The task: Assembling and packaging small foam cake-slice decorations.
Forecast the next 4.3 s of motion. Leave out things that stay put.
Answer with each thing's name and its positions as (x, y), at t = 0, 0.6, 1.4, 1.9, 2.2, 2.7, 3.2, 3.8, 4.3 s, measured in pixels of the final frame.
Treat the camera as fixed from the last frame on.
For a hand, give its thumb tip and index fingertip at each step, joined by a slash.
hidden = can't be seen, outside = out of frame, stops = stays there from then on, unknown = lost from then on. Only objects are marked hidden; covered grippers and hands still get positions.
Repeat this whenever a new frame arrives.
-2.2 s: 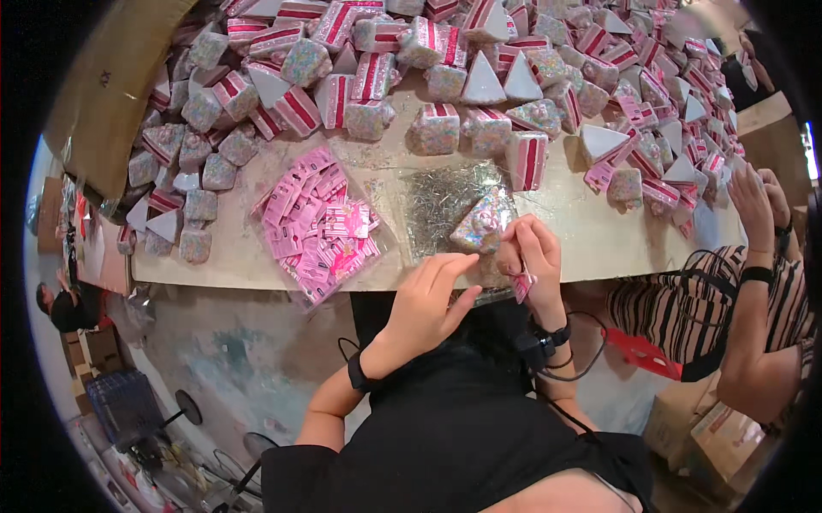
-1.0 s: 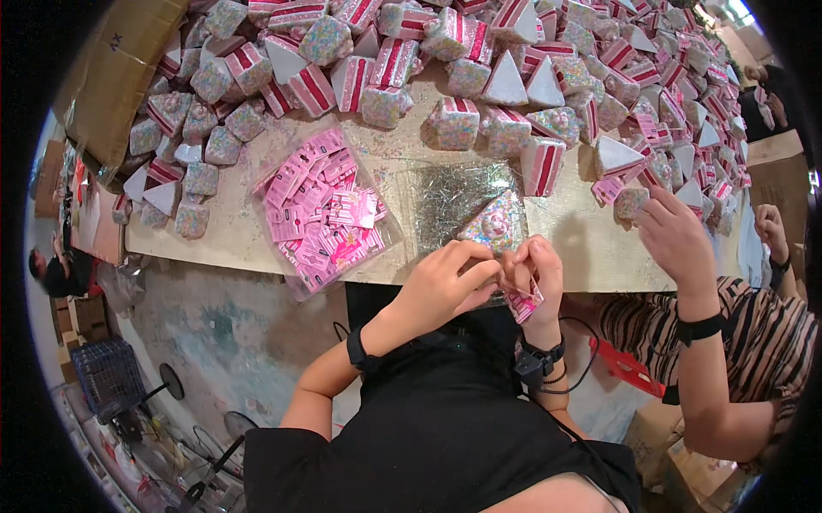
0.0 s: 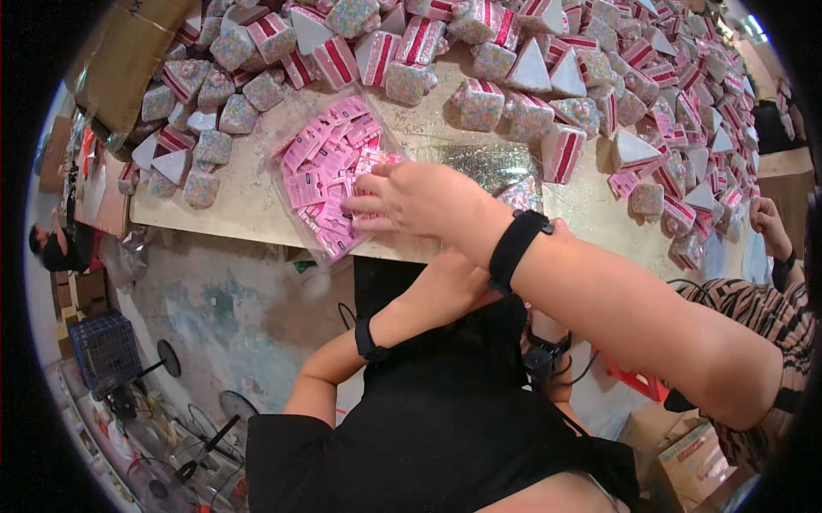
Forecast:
pink paper tag: (528, 294) (524, 297) (515, 319) (527, 313) (535, 310) hidden hidden hidden hidden
left hand: (498, 291)/(509, 251) (504, 293)/(512, 264) (491, 299)/(503, 269) (486, 293)/(489, 282) (500, 289)/(500, 278) (508, 287)/(509, 275) (480, 287)/(514, 276) (482, 291)/(484, 291) (493, 282)/(487, 284)
right hand: (389, 217)/(356, 222) (372, 210)/(359, 204) (466, 108)/(416, 118) (543, 254)/(529, 257) (532, 271)/(525, 264) (522, 277)/(522, 270) (514, 300)/(512, 295) (498, 304)/(499, 292) (504, 291)/(507, 283)

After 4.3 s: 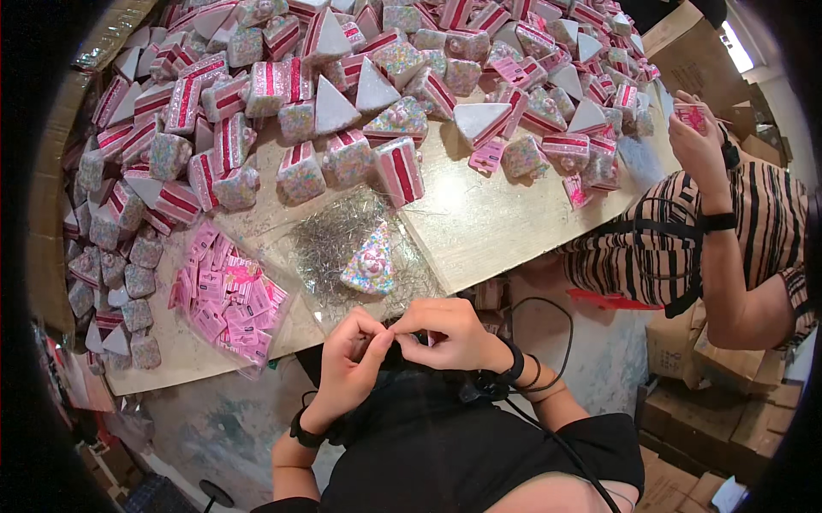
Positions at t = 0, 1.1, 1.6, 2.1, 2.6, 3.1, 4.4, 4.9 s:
glittery foam cake slice: (600, 171) (600, 171) (600, 171) (600, 171) (600, 171) (600, 171) (609, 221) (654, 200)
left hand: (387, 334)/(384, 338) (402, 297)/(373, 248) (399, 301)/(372, 249) (379, 301)/(362, 259) (385, 309)/(359, 261) (386, 304)/(358, 261) (381, 299)/(364, 249) (384, 297)/(364, 245)
right hand: (400, 339)/(395, 332) (415, 277)/(414, 268) (407, 286)/(408, 281) (385, 296)/(396, 287) (396, 297)/(400, 288) (397, 294)/(396, 291) (589, 220)/(616, 218) (631, 208)/(657, 216)

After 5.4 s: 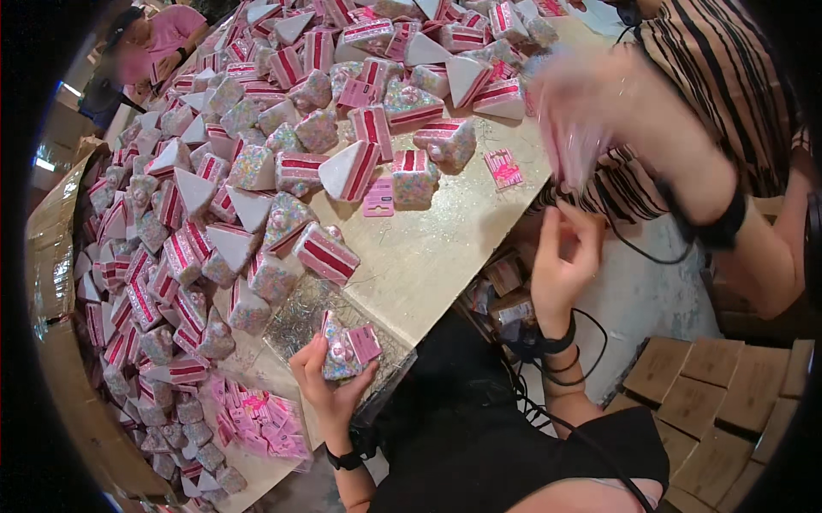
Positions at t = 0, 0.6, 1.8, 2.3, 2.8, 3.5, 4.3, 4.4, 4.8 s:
glittery foam cake slice: (414, 177) (414, 177) (414, 177) (410, 162) (322, 420) (325, 379) (326, 371) stops
left hand: (371, 364)/(324, 340) (384, 374)/(337, 355) (343, 388)/(334, 390) (340, 382)/(333, 383) (361, 440)/(287, 382) (368, 376)/(291, 363) (305, 396)/(270, 386) (287, 402)/(256, 394) (282, 399)/(263, 395)
right hand: (536, 218)/(555, 209) (385, 381)/(358, 353) (379, 230)/(364, 209) (403, 199)/(386, 165) (368, 432)/(336, 438) (371, 344)/(361, 337) (348, 350)/(337, 344) (354, 355)/(341, 347) (346, 359)/(332, 354)

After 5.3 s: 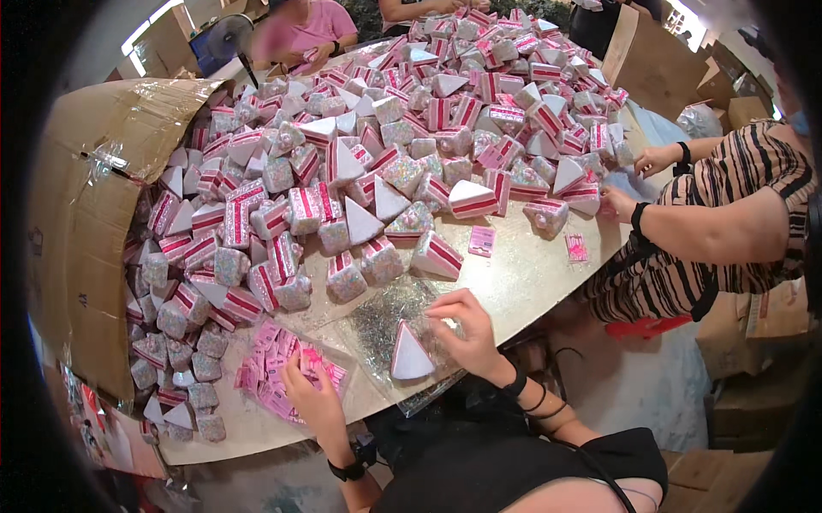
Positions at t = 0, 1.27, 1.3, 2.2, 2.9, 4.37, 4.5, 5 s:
pink paper tag: (308, 364) (415, 358) (415, 359) (423, 369) (447, 365) (439, 367) (441, 367) (469, 359)
left hand: (317, 369)/(296, 356) (430, 387)/(431, 371) (430, 387)/(431, 371) (442, 397)/(443, 392) (462, 418)/(458, 404) (426, 377)/(417, 362) (426, 371)/(416, 358) (430, 371)/(417, 365)
right hand: (438, 326)/(434, 320) (453, 359)/(468, 355) (454, 357)/(468, 354) (469, 376)/(463, 369) (463, 380)/(473, 367) (450, 364)/(454, 360) (451, 362)/(457, 359) (476, 345)/(487, 350)

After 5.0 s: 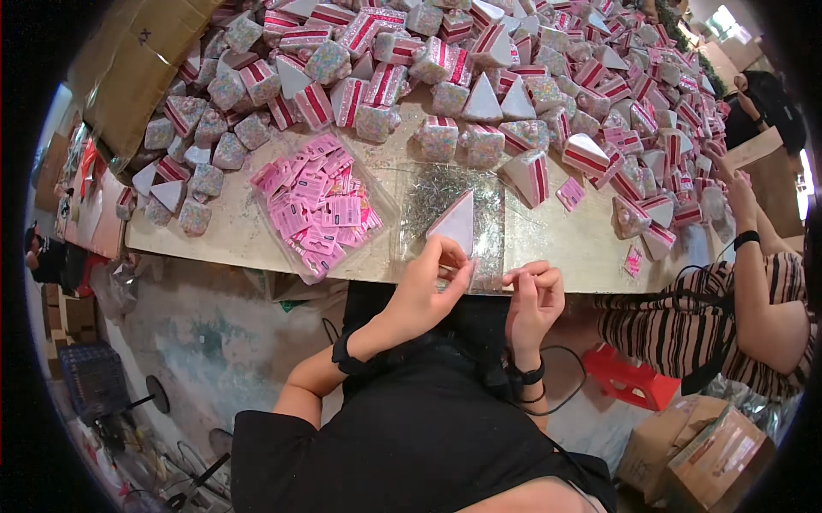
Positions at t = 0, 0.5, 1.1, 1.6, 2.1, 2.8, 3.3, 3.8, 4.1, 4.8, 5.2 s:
pink paper tag: (509, 282) (471, 288) hidden hidden hidden (486, 346) (488, 340) (490, 333) (491, 329) (496, 295) (506, 297)
left hand: (468, 270)/(460, 257) (458, 265)/(454, 250) (463, 294)/(474, 279) (453, 278)/(466, 264) (455, 283)/(458, 274) (445, 309)/(472, 302) (440, 310)/(472, 303) (438, 301)/(451, 287) (449, 291)/(451, 280) (463, 265)/(472, 215) (417, 200)/(455, 202)
right hand: (524, 273)/(530, 285) (479, 289)/(493, 292) (473, 293)/(486, 292) (462, 293)/(468, 288) (467, 290)/(472, 272) (463, 317)/(455, 313) (462, 320)/(466, 316) (460, 302)/(464, 302) (464, 294)/(463, 284) (495, 263)/(496, 251) (507, 266)/(508, 254)

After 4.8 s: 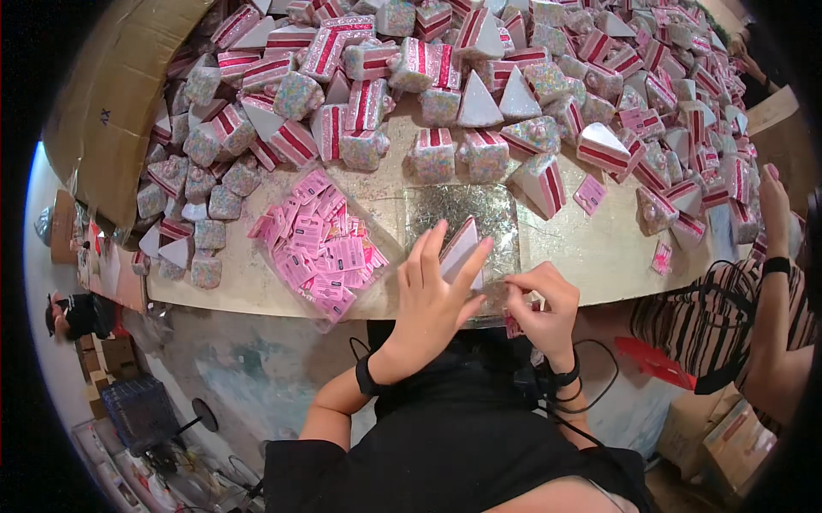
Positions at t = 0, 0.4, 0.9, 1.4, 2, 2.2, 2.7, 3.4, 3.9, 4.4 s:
glittery foam cake slice: (462, 254) (455, 273) (453, 299) (460, 299) (457, 297) (447, 283) (465, 308) (469, 303) hidden hidden
pink paper tag: (512, 324) (518, 339) hidden hidden hidden hidden hidden (504, 352) hidden hidden
left hand: (476, 293)/(479, 246) (412, 251)/(458, 234) (414, 273)/(467, 256) (424, 272)/(476, 262) (439, 293)/(461, 258) (452, 320)/(435, 253) (464, 364)/(468, 289) (469, 359)/(473, 280) (359, 256)/(359, 230) (345, 257)/(335, 243)
right hand: (510, 289)/(509, 278) (519, 302)/(518, 295) (498, 294)/(494, 284) (507, 297)/(501, 284) (500, 301)/(501, 292) (502, 303)/(498, 290) (507, 339)/(513, 328) (505, 327)/(506, 330) (645, 224)/(656, 201) (489, 280)/(491, 263)

